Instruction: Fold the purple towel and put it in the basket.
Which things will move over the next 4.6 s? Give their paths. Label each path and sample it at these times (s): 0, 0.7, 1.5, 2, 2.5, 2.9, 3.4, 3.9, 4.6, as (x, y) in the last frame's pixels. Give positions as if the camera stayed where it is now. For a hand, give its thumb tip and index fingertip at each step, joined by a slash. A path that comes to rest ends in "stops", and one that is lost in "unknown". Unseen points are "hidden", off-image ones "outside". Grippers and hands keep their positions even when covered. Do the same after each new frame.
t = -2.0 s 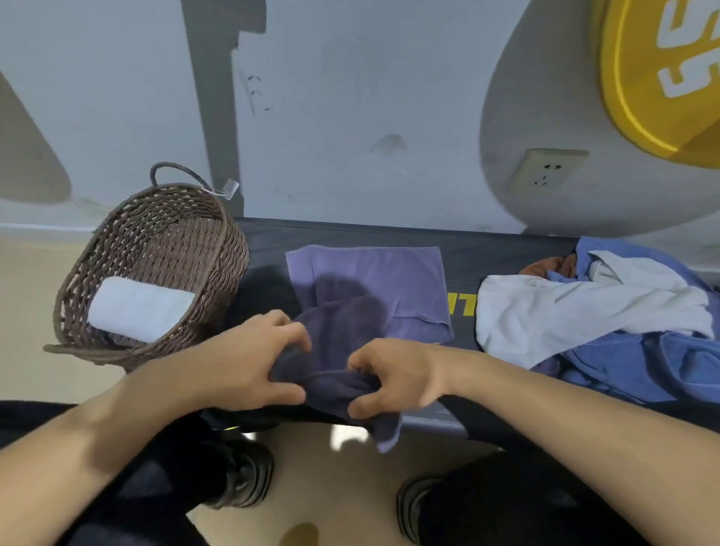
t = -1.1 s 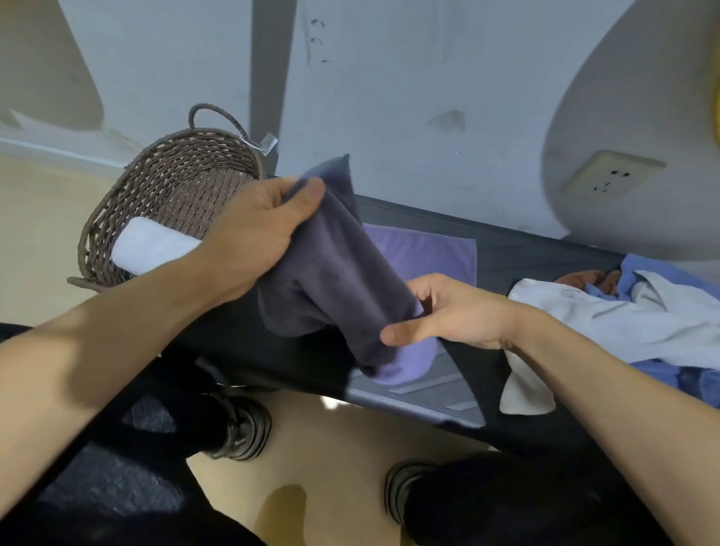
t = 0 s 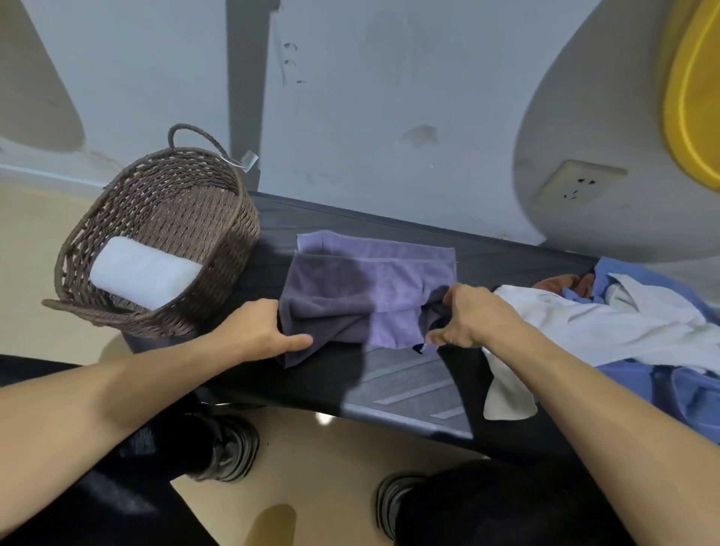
purple towel: (369, 295) (377, 306) (373, 331) (380, 323) (365, 333) (363, 333) (357, 323) (354, 320) (345, 323)
left hand: (314, 338)/(293, 321) (297, 279)/(299, 302) (302, 364)/(283, 365) (302, 356)/(287, 359) (285, 376)/(279, 363) (278, 382)/(258, 376) (274, 377)/(257, 378) (265, 363)/(247, 380) (254, 356)/(231, 350)
right hand: (426, 342)/(442, 321) (492, 343)/(480, 342) (361, 283)/(361, 257) (400, 265)/(396, 256) (323, 228)/(325, 225) (317, 255)/(328, 242) (327, 221)/(334, 221) (319, 222)/(330, 222) (325, 223)/(335, 217)

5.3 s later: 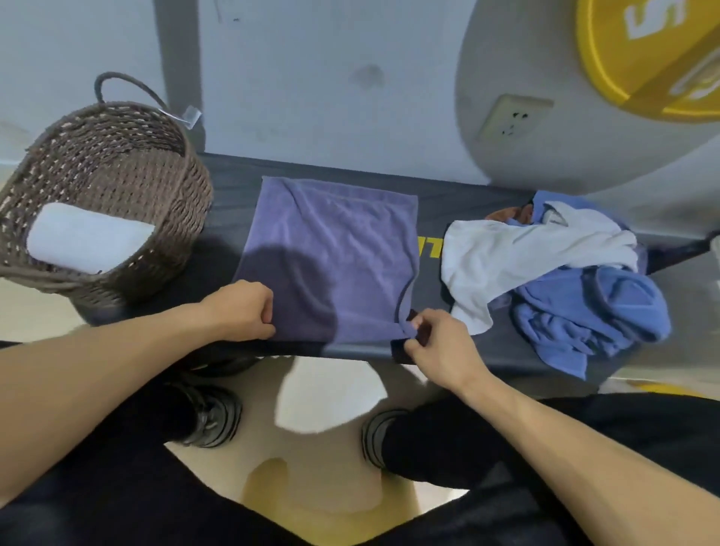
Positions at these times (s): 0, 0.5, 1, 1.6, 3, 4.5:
purple towel: (332, 261) (337, 269) (334, 270) (352, 279) (344, 273) (338, 272)
left hand: (272, 330)/(264, 321) (269, 334)/(259, 324) (288, 282)/(271, 281) (404, 217)/(403, 212) (385, 184)/(383, 182) (287, 192)/(270, 190)
right hand: (408, 340)/(413, 336) (422, 357)/(425, 354) (424, 342)/(431, 355) (418, 346)/(425, 345) (429, 321)/(452, 337) (412, 210)/(427, 214)

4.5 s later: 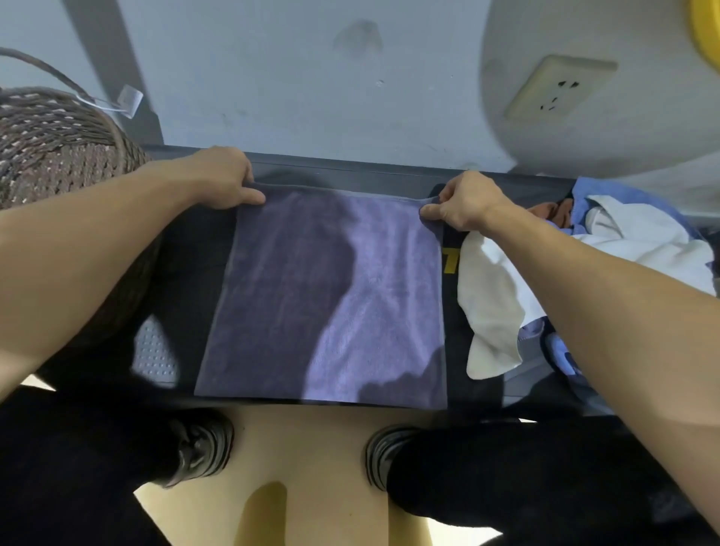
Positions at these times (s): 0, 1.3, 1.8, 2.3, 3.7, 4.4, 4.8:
purple towel: (332, 295) (330, 284) (330, 288) (330, 288) (329, 280) (320, 324) (317, 313)
left hand: (264, 195)/(243, 192) (255, 181)/(259, 172) (308, 209)/(293, 182) (290, 248)/(281, 205) (295, 349)/(296, 357) (228, 381)/(213, 380) (223, 352)/(223, 343)
right hand: (420, 213)/(439, 216) (424, 191)/(431, 191) (364, 236)/(373, 202) (347, 329)/(357, 269) (374, 364)/(376, 352) (418, 400)/(436, 396) (407, 346)/(422, 343)

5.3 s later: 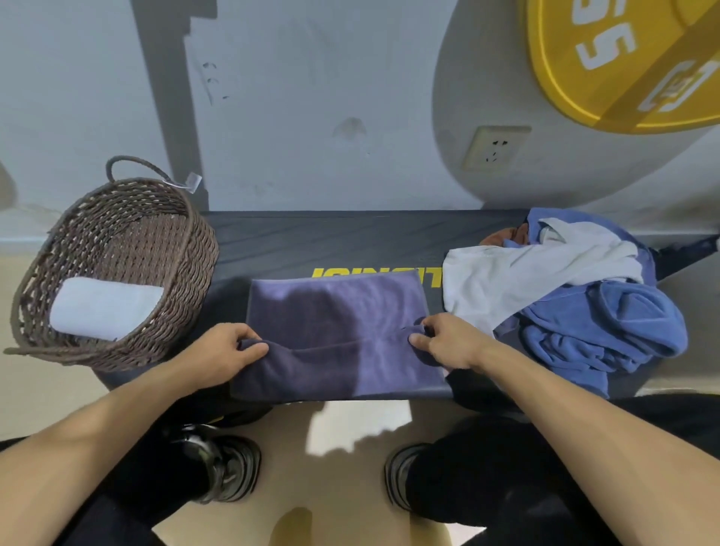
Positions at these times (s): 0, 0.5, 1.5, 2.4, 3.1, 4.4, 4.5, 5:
purple towel: (340, 335) (337, 326) (336, 336) (335, 336) (335, 345) (297, 346) (295, 343) (283, 337)
left hand: (265, 347)/(259, 354) (259, 327)/(264, 329) (246, 305)/(247, 315) (247, 351)/(235, 345) (353, 348)/(350, 320) (348, 306)/(340, 305) (327, 313)/(316, 311) (255, 331)/(256, 326)
right hand: (410, 332)/(426, 348) (414, 322)/(419, 333) (416, 303)/(421, 320) (416, 349)/(427, 347) (410, 360)/(436, 365) (338, 336)/(328, 319) (324, 335)/(306, 327) (318, 385)/(308, 369)

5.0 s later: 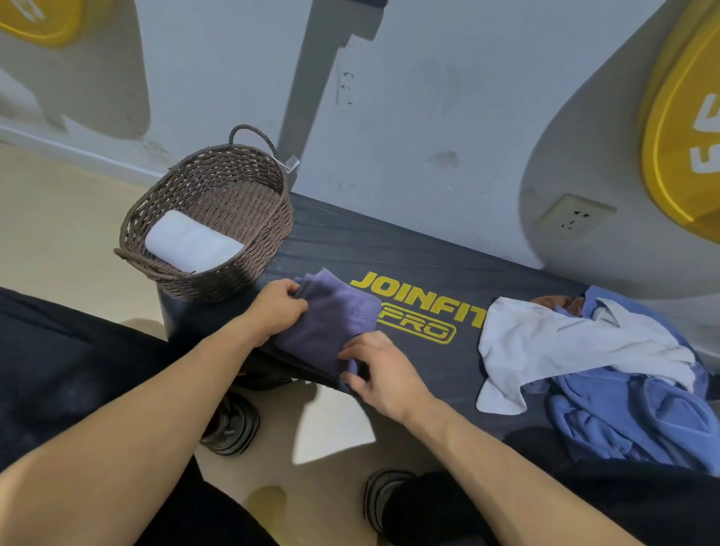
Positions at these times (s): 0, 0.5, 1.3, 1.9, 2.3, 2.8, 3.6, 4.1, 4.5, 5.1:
purple towel: (326, 321) (321, 323) (319, 324) (388, 382) (416, 376) (407, 363) (409, 351) (397, 358) (395, 357) (400, 350)
left hand: (302, 308)/(306, 303) (290, 310)/(290, 320) (296, 321)/(279, 319) (378, 361)/(389, 337) (389, 340)/(385, 343) (371, 337)/(355, 325) (383, 359)/(369, 362) (372, 330)/(356, 339) (370, 328)/(347, 337) (386, 321)/(365, 336)
right hand: (344, 375)/(340, 357) (334, 373)/(324, 358) (339, 377)/(329, 355) (409, 377)/(423, 356) (444, 340)/(440, 348) (432, 361)/(450, 357) (424, 399)/(425, 374) (432, 349)/(439, 361) (430, 344)/(439, 358) (436, 341)/(446, 362)

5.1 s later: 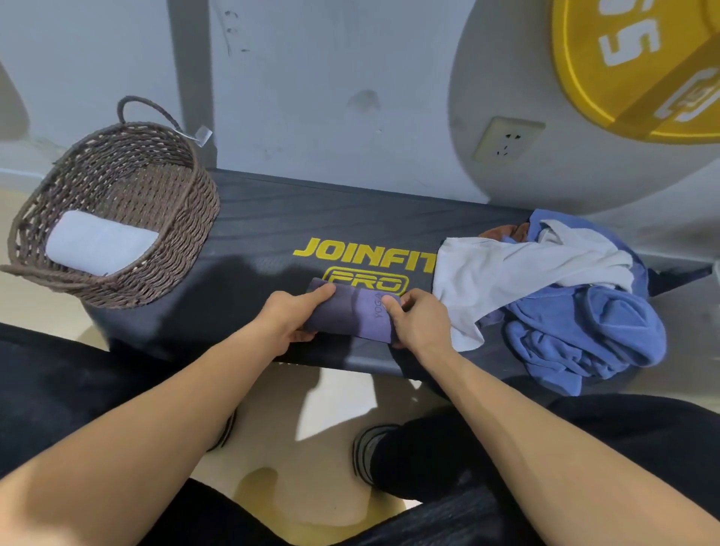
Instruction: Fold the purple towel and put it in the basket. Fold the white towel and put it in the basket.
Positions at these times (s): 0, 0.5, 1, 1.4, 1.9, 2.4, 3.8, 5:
purple towel: (354, 311) (385, 284) (213, 251) (89, 162) (119, 212) (117, 212) hidden (126, 200)
white towel: (523, 270) (523, 270) (523, 270) (523, 270) (523, 270) (523, 270) (499, 276) (306, 284)
left hand: (333, 284)/(318, 305) (381, 268)/(394, 251) (211, 223)/(228, 212) (89, 154)/(99, 140) (102, 200)/(124, 197) (113, 202)/(110, 183) (504, 268)/(489, 262) (284, 282)/(294, 246)
right hand: (388, 294)/(402, 313) (362, 306)/(371, 229) (216, 252)/(263, 251) (128, 154)/(144, 152) (148, 208)/(163, 212) (144, 221)/(158, 206) (551, 242)/(548, 241) (394, 283)/(406, 265)

